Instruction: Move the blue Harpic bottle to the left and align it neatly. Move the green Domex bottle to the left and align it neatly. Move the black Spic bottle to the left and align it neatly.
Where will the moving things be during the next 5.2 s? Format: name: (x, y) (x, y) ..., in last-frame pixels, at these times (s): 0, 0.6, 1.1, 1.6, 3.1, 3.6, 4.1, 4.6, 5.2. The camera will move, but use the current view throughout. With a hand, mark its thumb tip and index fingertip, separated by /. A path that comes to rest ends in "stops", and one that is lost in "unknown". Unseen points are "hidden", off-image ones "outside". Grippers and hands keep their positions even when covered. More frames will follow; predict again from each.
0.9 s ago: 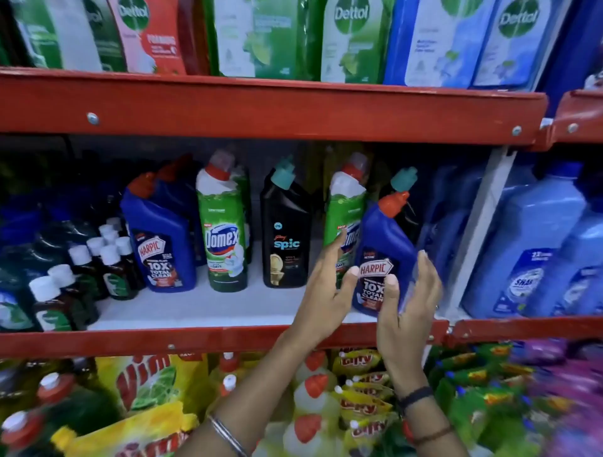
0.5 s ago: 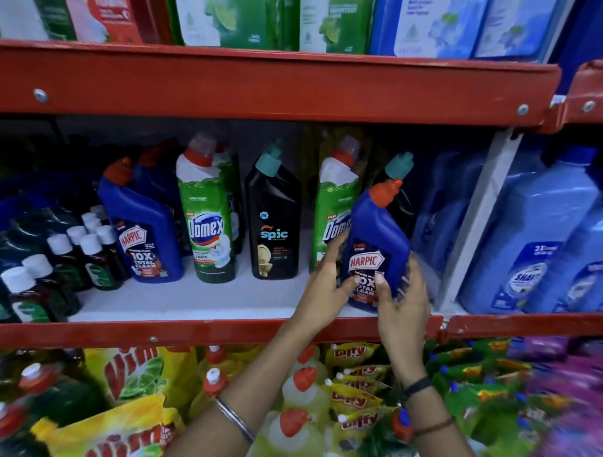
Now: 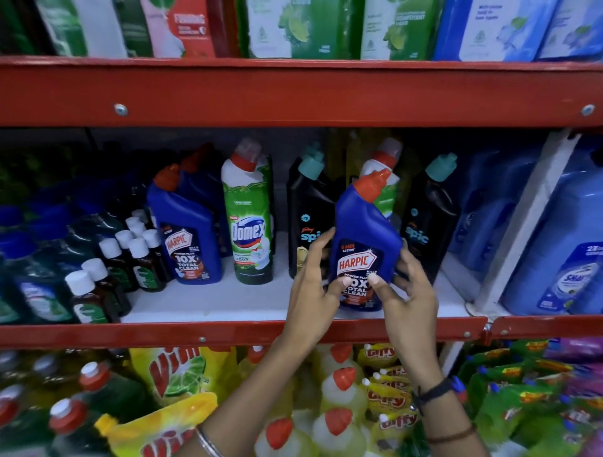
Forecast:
blue Harpic bottle: (364, 245) (193, 248) (169, 251) stops
green Domex bottle: (384, 193) (384, 193) (384, 193) (384, 193) (305, 226) (240, 237) stops
left hand: (345, 277)/(338, 228) (185, 284)/(155, 239) (159, 288)/(130, 237) (213, 277)/(198, 247) (290, 272)/(272, 222) (232, 277)/(208, 232) (237, 274)/(207, 234) (377, 253)/(372, 223) (407, 248)/(396, 212)
right hand: (373, 276)/(392, 245) (208, 279)/(230, 245) (177, 280)/(201, 248) (262, 272)/(270, 251) (312, 256)/(326, 234) (247, 264)/(260, 243) (252, 266)/(263, 244) (415, 250)/(448, 231) (424, 252)/(452, 224)

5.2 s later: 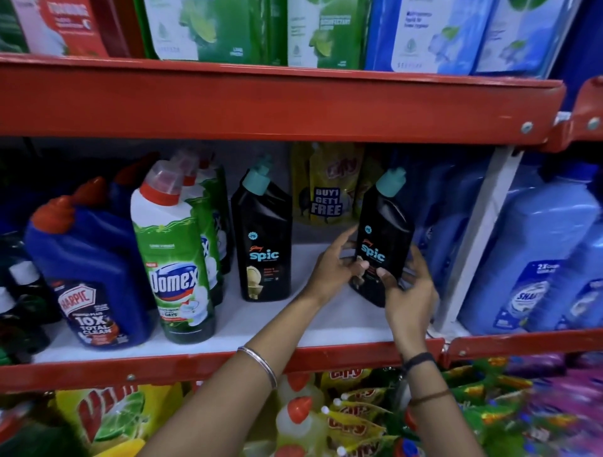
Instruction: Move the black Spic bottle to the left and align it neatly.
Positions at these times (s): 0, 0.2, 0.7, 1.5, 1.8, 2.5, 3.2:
black Spic bottle: (382, 241) (375, 244) (287, 254) (259, 261) stops
left hand: (365, 265)/(354, 227) (361, 268)/(348, 227) (275, 287)/(243, 238) (236, 288)/(223, 249) (219, 291)/(226, 248) (102, 316)/(120, 270) (95, 319)/(132, 270)
right hand: (381, 270)/(410, 241) (378, 272)/(404, 239) (300, 292)/(316, 249) (293, 283)/(294, 260) (303, 284)/(290, 264) (176, 324)/(191, 282) (175, 310)/(192, 276)

